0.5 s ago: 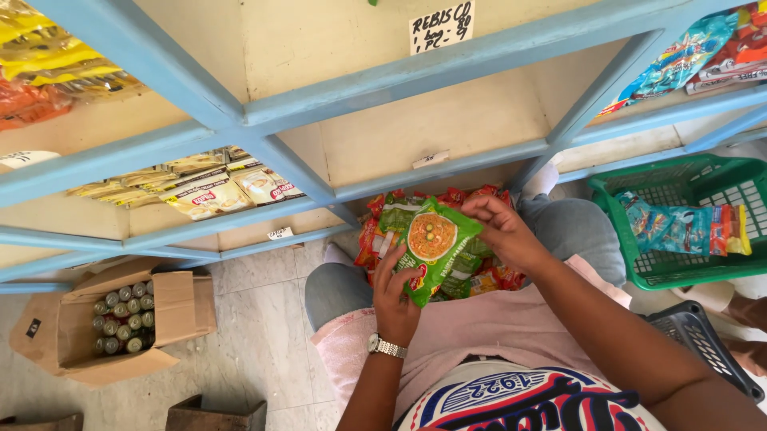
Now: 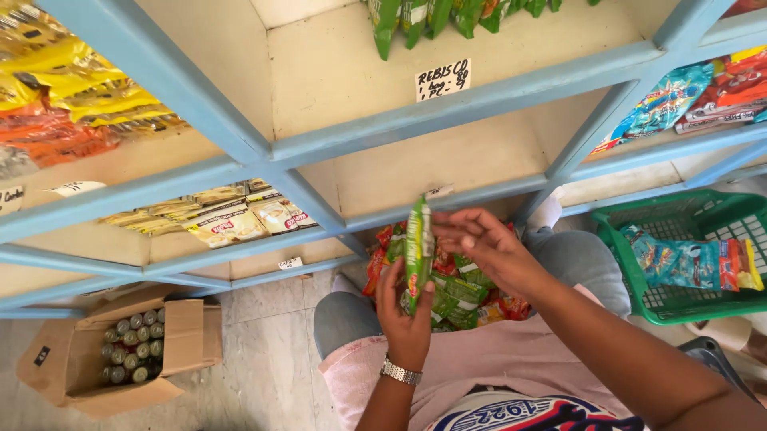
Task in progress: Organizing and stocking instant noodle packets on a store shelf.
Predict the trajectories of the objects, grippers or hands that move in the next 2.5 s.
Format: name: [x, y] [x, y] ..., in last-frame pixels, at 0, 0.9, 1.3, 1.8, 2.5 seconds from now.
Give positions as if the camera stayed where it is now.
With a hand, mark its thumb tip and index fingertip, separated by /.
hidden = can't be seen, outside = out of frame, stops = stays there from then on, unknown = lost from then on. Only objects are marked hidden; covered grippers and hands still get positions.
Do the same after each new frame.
green instant noodle packet: [418, 251] [316, 52] [324, 13] [358, 2] outside
left hand: [431, 286]/[406, 262] [336, 127]/[311, 75] [336, 69]/[318, 33] [358, 55]/[345, 11] [355, 47]/[344, 12]
right hand: [465, 239]/[452, 219] [348, 105]/[344, 51] [329, 60]/[339, 25] [353, 54]/[375, 21] [342, 69]/[371, 16]

